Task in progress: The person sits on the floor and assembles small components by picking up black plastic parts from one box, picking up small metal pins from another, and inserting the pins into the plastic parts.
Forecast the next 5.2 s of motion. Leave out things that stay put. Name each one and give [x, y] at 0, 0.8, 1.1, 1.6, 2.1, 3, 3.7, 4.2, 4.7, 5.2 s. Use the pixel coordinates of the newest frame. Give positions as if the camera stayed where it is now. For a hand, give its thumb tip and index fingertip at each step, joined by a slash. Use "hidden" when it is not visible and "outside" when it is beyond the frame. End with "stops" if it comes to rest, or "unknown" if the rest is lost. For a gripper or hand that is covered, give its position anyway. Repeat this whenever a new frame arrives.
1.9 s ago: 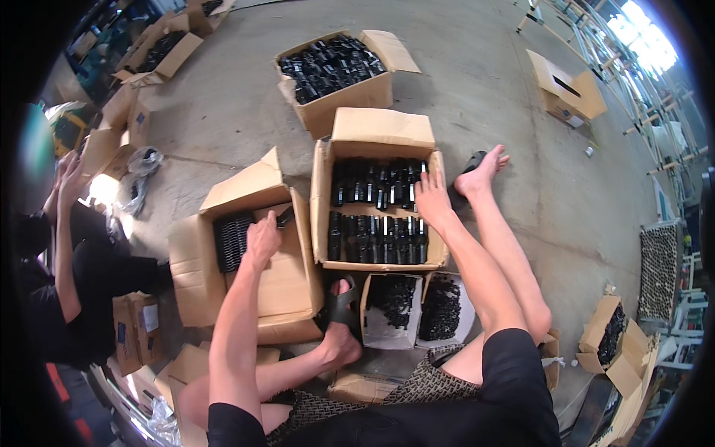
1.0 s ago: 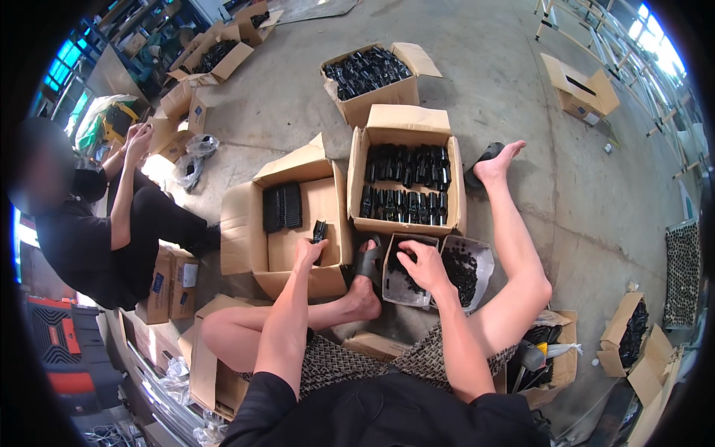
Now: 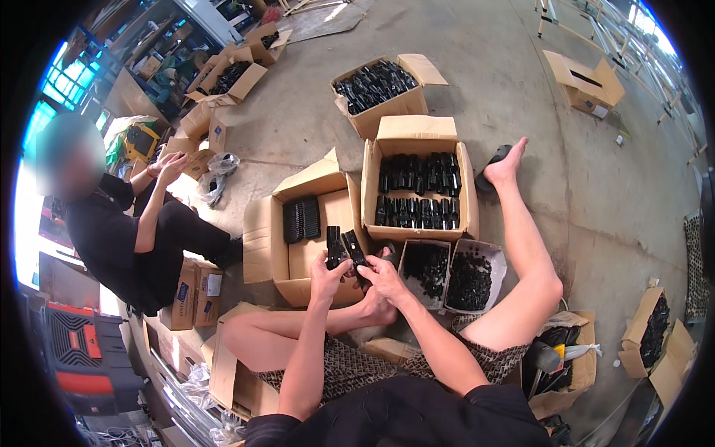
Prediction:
black plastic joint piece: [355, 255] [359, 264] [367, 270] [376, 270] [386, 276] [383, 271] [382, 272] [393, 278] [392, 283] [391, 276]
left hand: [350, 260]/[340, 254] [351, 265]/[355, 265] [364, 268]/[363, 267] [383, 278]/[373, 269] [388, 281]/[384, 271] [380, 278]/[377, 266] [376, 282]/[379, 267] [393, 284]/[391, 275] [388, 279]/[391, 273] [388, 273]/[389, 267]
right hand: [359, 268]/[353, 264] [366, 292]/[368, 261] [411, 264]/[411, 262] [429, 274]/[430, 271] [393, 271]/[392, 266] [397, 272]/[392, 260] [395, 271]/[391, 267] [406, 269]/[406, 273] [469, 275]/[468, 276] [466, 273]/[469, 267]

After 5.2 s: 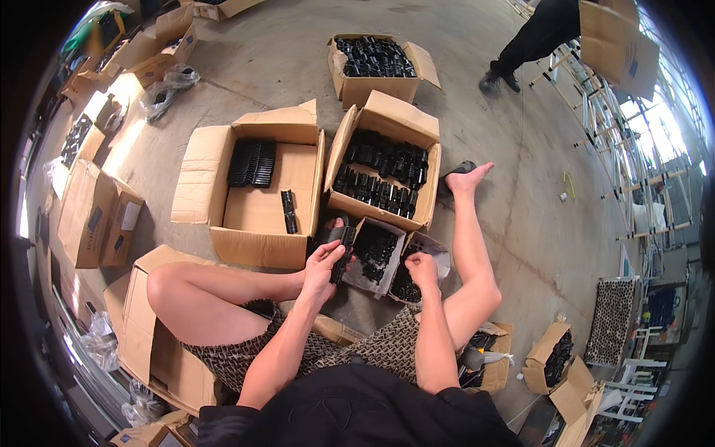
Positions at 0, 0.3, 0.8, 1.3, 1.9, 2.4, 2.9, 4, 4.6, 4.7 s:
left hand: [340, 248]/[341, 241] [347, 251]/[344, 244] [346, 251]/[343, 243] [346, 251]/[343, 243] [342, 253]/[340, 246] [339, 254]/[339, 247] [340, 259]/[343, 256] [333, 262]/[326, 252] [336, 267]/[332, 246] [335, 266]/[332, 243]
right hand: [404, 265]/[408, 260] [366, 251]/[365, 245] [360, 250]/[359, 245] [358, 249]/[357, 248] [352, 252]/[355, 256] [351, 254]/[357, 254] [354, 275]/[348, 247] [356, 261]/[358, 259] [345, 253]/[348, 248] [347, 252]/[349, 247]

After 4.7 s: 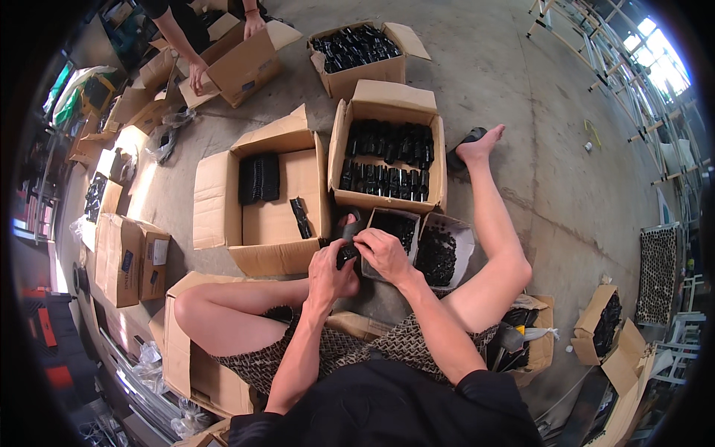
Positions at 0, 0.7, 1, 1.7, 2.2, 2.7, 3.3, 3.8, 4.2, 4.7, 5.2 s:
left hand: [352, 262]/[344, 241] [343, 248]/[340, 233] [349, 252]/[347, 237] [355, 245]/[355, 241] [344, 238]/[349, 240] [333, 237]/[342, 241] [331, 241]/[337, 240] [333, 246]/[336, 243] [339, 246]/[338, 242] [350, 246]/[347, 241] [353, 247]/[349, 240]
right hand: [358, 247]/[360, 242] [369, 233]/[356, 229] [370, 239]/[361, 227] [386, 237]/[385, 236] [401, 248]/[402, 246] [424, 249]/[421, 252] [372, 244]/[371, 240] [352, 249]/[353, 245] [357, 249]/[357, 243] [365, 249]/[365, 243] [366, 248]/[365, 243]

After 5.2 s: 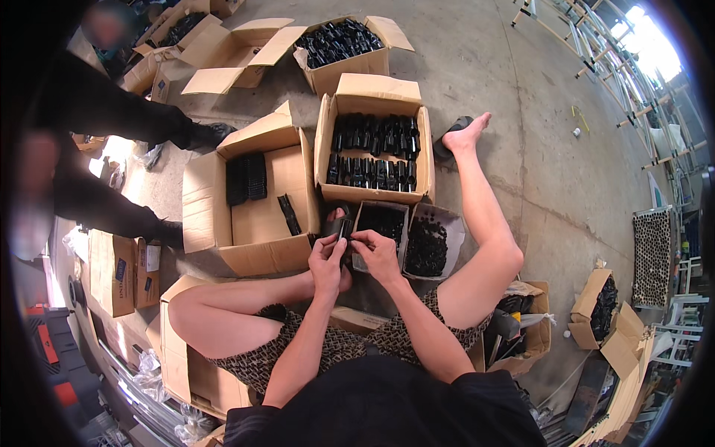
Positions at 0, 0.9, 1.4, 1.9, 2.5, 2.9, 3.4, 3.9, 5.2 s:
black plastic joint piece: [342, 239] [344, 240] [343, 238] [341, 235] [380, 156] [400, 133] [411, 138] stops
left hand: [342, 241]/[338, 235] [343, 242]/[339, 237] [343, 242]/[339, 238] [341, 241]/[338, 237] [281, 199]/[278, 196] [253, 209]/[251, 199] [256, 203]/[253, 201] [259, 200]/[255, 197] [273, 213]/[263, 213]
right hand: [355, 242]/[354, 237] [352, 240]/[356, 243] [353, 240]/[358, 239] [353, 236]/[354, 239] [373, 157]/[378, 160] [385, 141]/[395, 138] [396, 176]/[399, 169] [394, 219]/[397, 212] [372, 231]/[375, 228]

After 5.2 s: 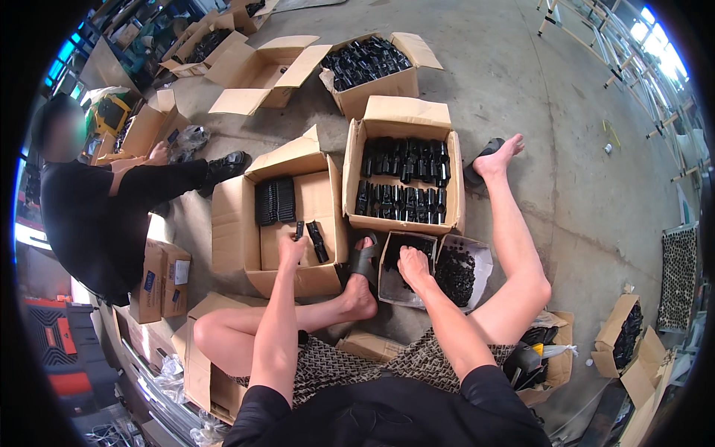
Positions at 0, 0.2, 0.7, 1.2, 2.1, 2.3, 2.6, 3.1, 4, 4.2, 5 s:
black plastic joint half: [317, 241] [317, 241] [317, 241] [323, 236] [343, 241] [345, 248] [343, 261] [348, 263] [353, 263] [355, 263] [370, 264]
black plastic joint half: [299, 231] [313, 230] [314, 229] [323, 224] [342, 240] [343, 247] [341, 260] [345, 261] [352, 261] [354, 261] [368, 264]
left hand: [305, 235]/[295, 234] [321, 235]/[309, 235] [327, 242]/[311, 238] [333, 238]/[326, 229] [335, 255]/[331, 236] [337, 261]/[334, 240] [346, 273]/[338, 249] [354, 275]/[349, 255] [364, 273]/[356, 252] [367, 273]/[359, 249] [370, 278]/[365, 250]
right hand: [403, 257]/[406, 254] [405, 255]/[408, 253] [397, 259]/[399, 255] [371, 244]/[370, 242] [352, 251]/[352, 238] [357, 255]/[356, 240] [359, 266]/[359, 257] [363, 270]/[365, 261] [371, 268]/[367, 257] [372, 268]/[368, 257] [374, 261]/[375, 252]

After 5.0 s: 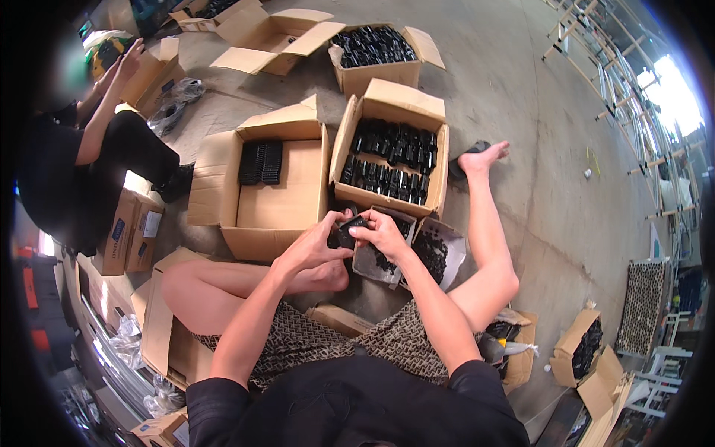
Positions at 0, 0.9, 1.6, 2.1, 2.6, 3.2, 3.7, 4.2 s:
black plastic joint half: [349, 232] [356, 239] [367, 231] [365, 230] [361, 234] [355, 238] [349, 242] [354, 239]
black plastic joint half: [346, 232] [357, 238] [369, 230] [367, 229] [363, 233] [356, 237] [349, 242] [354, 239]
left hand: [347, 246]/[345, 218] [350, 230]/[364, 232] [362, 233]/[371, 229] [362, 237]/[366, 230] [359, 240]/[361, 232] [355, 237]/[362, 235] [345, 230]/[355, 232] [355, 235]/[357, 232]
right hand: [352, 230]/[354, 222] [416, 276]/[422, 272] [388, 233]/[391, 228] [374, 237]/[376, 231] [371, 238]/[371, 234] [366, 231]/[365, 242] [358, 235]/[363, 233] [360, 234]/[364, 231]

